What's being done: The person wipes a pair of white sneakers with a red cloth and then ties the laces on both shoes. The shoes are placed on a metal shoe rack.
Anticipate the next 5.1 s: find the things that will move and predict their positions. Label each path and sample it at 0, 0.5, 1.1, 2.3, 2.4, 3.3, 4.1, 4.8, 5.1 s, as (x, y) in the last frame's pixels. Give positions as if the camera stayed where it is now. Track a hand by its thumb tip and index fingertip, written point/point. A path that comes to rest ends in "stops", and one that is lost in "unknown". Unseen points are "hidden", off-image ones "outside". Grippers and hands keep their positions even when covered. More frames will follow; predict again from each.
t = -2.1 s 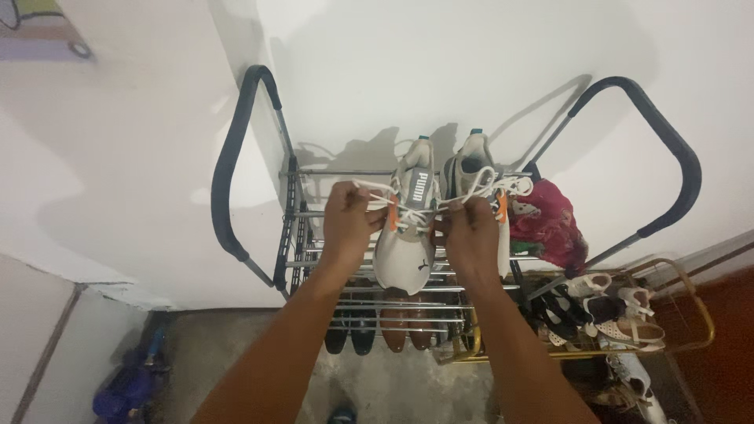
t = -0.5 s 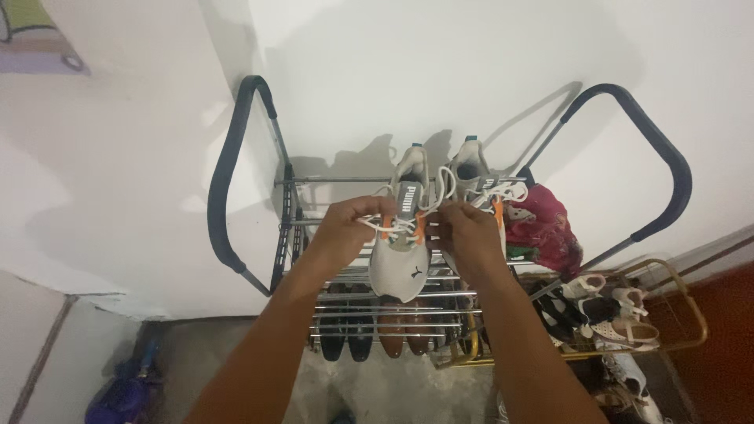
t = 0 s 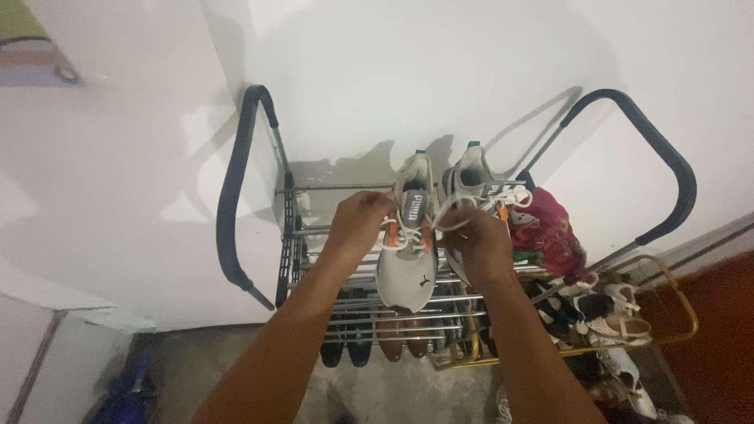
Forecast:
white Puma sneaker with laces: (409, 239) (410, 239) (413, 235) (410, 237) (411, 238) (420, 235) (423, 233) (415, 232) (415, 230)
left hand: (394, 198)/(392, 203) (396, 193)/(399, 200) (403, 191)/(415, 192) (411, 190)/(405, 189) (406, 184)/(400, 185) (388, 151)/(397, 160) (403, 180)/(405, 182) (433, 207)/(435, 189) (443, 187)/(428, 194)
right hand: (464, 208)/(447, 216) (432, 202)/(430, 201) (424, 202)/(423, 198) (423, 191)/(429, 199) (423, 196)/(427, 200) (416, 207)/(416, 188) (434, 201)/(430, 192) (450, 185)/(444, 178) (470, 180)/(464, 180)

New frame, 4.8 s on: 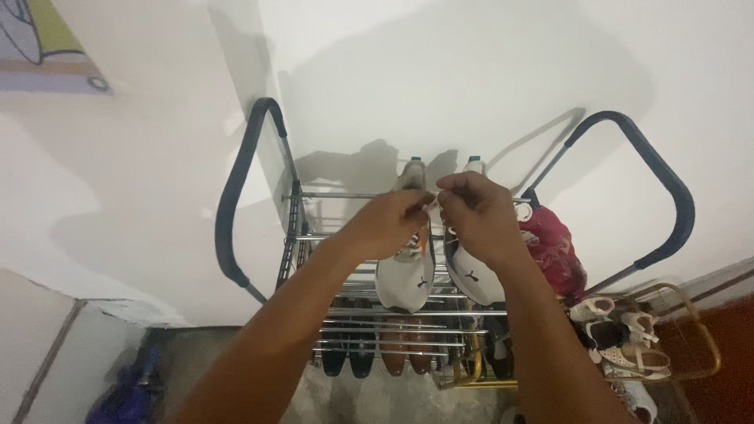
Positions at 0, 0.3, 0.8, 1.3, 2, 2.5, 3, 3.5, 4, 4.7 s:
left hand: (426, 218)/(431, 201) (436, 199)/(424, 205) (427, 199)/(413, 201) (417, 186)/(409, 184) (398, 198)/(400, 197) (398, 209)/(398, 212) (413, 185)/(418, 184) (405, 188)/(410, 191) (400, 188)/(404, 190) (362, 190)/(365, 187)
right hand: (444, 197)/(439, 190) (463, 193)/(458, 193) (388, 239)/(386, 236) (390, 238)/(390, 240) (514, 190)/(502, 192) (496, 205)/(478, 221) (454, 177)/(434, 175) (398, 220)/(423, 173) (440, 219)/(441, 205) (490, 220)/(488, 216)

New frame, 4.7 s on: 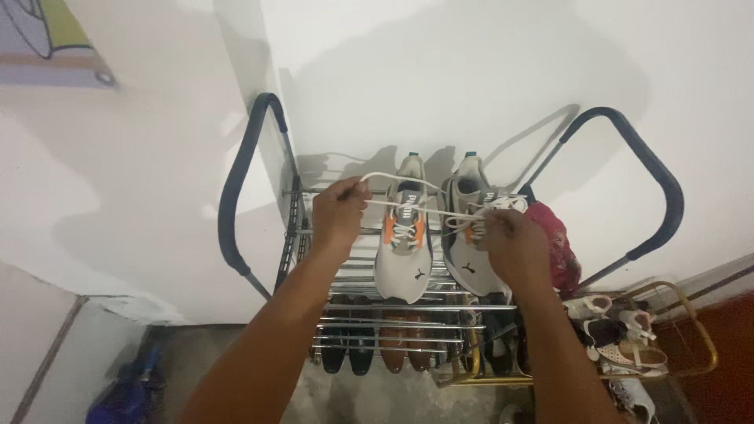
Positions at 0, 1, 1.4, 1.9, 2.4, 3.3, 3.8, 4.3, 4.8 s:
left hand: (363, 187)/(366, 184) (382, 212)/(386, 204) (390, 206)/(389, 213) (412, 216)/(415, 223) (396, 205)/(406, 214) (403, 212)/(412, 209) (403, 215)/(409, 214) (405, 220)/(404, 218) (379, 217)/(383, 218)
right hand: (488, 218)/(486, 215) (500, 222)/(501, 218) (494, 223)/(494, 224) (408, 188)/(405, 201) (410, 200)/(400, 188) (416, 208)/(411, 198) (415, 222)/(421, 221) (426, 215)/(427, 215) (442, 215)/(446, 216)

